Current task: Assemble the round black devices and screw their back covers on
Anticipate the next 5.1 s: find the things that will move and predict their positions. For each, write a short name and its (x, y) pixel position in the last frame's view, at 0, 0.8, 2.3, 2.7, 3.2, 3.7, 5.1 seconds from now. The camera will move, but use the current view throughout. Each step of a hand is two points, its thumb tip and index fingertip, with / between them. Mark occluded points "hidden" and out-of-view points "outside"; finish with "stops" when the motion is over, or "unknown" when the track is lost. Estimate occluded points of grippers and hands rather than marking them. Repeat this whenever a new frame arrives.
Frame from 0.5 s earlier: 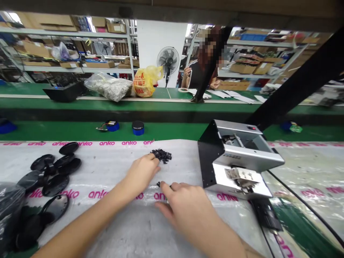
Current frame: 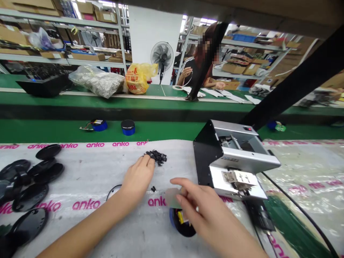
round blue and black device body: (183, 221) (183, 221) (170, 202) (169, 196) (169, 197) (165, 196) (172, 195)
round green and silver circuit board: (173, 198) (170, 183) (184, 206) (182, 199) (175, 197) (174, 198) (173, 193)
left hand: (152, 165)/(155, 168) (165, 173)/(164, 174) (177, 224)/(184, 193) (173, 206)/(178, 181) (173, 191)/(180, 183) (171, 195)/(180, 182) (173, 191)/(176, 179)
right hand: (180, 193)/(170, 187) (175, 183)/(170, 177) (180, 208)/(177, 191) (179, 205)/(179, 186) (174, 203)/(168, 182) (174, 203)/(163, 183) (178, 200)/(172, 186)

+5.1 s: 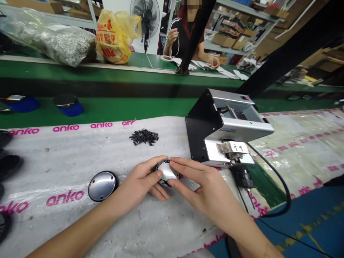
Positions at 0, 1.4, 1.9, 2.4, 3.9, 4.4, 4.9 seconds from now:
round black back cover: (103, 186) (103, 186) (103, 186) (103, 186) (191, 183) (176, 177) (166, 178)
round blue and black device body: (166, 173) (167, 175) (167, 175) (167, 174) (166, 175) (162, 178) (157, 179)
right hand: (173, 178)/(166, 165) (172, 180)/(169, 166) (171, 179)/(169, 165) (171, 183)/(171, 159) (192, 197)/(197, 164) (178, 190)/(176, 163) (170, 192)/(161, 166)

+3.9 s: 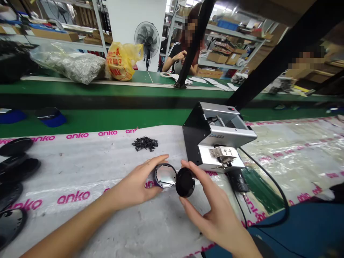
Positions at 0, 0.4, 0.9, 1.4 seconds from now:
round black back cover: (185, 182) (172, 178) (164, 179) (158, 179)
round blue and black device body: (164, 176) (160, 180) (156, 180) (158, 181)
left hand: (165, 188)/(168, 156) (168, 192)/(171, 161) (166, 195)/(168, 161) (164, 194)/(166, 163)
right hand: (187, 196)/(189, 164) (175, 190)/(172, 164) (167, 192)/(159, 168) (168, 188)/(159, 167)

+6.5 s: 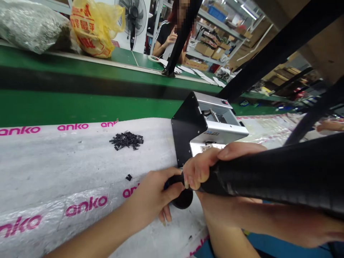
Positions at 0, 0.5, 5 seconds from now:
round black back cover: (180, 192) (176, 194) (158, 182)
round blue and black device body: (178, 193) (174, 195) (155, 184)
left hand: (186, 185)/(187, 186) (184, 182)/(182, 178) (164, 202)/(172, 173)

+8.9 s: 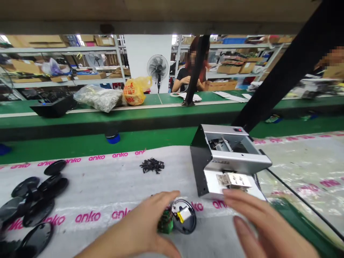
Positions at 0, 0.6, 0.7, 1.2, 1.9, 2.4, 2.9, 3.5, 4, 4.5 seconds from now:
round blue and black device body: (183, 216) (167, 208) (167, 208) (167, 208) (167, 208) (167, 208) (167, 208) (167, 208) (163, 197) (166, 195)
round green and silver circuit board: (166, 221) (159, 196) (164, 193) (165, 197) (158, 198) (161, 198) (166, 188) (167, 191) (173, 196) (178, 198)
left hand: (176, 236)/(177, 192) (156, 174)/(159, 177) (155, 174)/(159, 177) (159, 179)/(159, 177) (157, 179)/(155, 191) (163, 185)/(154, 194) (163, 188)/(163, 180) (165, 202)/(166, 178) (171, 212)/(169, 183) (168, 190)/(169, 185)
right hand: (220, 223)/(207, 203) (165, 195)/(160, 204) (166, 188)/(165, 198) (171, 189)/(160, 183) (165, 197)/(158, 191) (166, 196)/(160, 193) (169, 192)/(165, 183) (170, 194)/(164, 176) (175, 197)/(172, 187) (177, 203)/(176, 194)

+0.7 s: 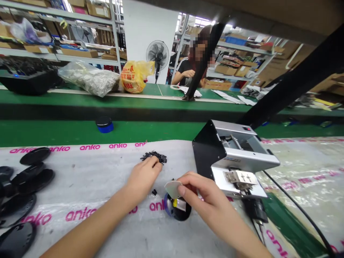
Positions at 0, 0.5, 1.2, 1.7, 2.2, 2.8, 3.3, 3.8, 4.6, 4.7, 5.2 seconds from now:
round blue and black device body: (178, 205) (178, 205) (178, 205) (178, 205) (178, 205) (178, 205) (169, 193) (174, 191) (170, 191) stops
round green and silver circuit board: (174, 189) (175, 194) (168, 195) (170, 194) (175, 184) (178, 187) (183, 193) (187, 194) (180, 205) (181, 205) (181, 190)
left hand: (157, 168)/(160, 171) (167, 174)/(165, 172) (168, 174)/(161, 187) (171, 181)/(161, 190) (172, 184)/(170, 175) (177, 200)/(174, 173) (177, 208)/(174, 178) (176, 186)/(174, 180) (176, 182)/(171, 182) (175, 184)/(171, 182) (174, 185)/(173, 182)
right hand: (177, 184)/(175, 195) (181, 185)/(168, 179) (175, 194)/(168, 188) (176, 193)/(170, 189) (179, 188)/(175, 179) (180, 190)/(175, 172) (185, 194)/(182, 183) (186, 199)/(185, 190) (184, 213)/(171, 190) (184, 212)/(171, 191) (183, 197)/(177, 179)

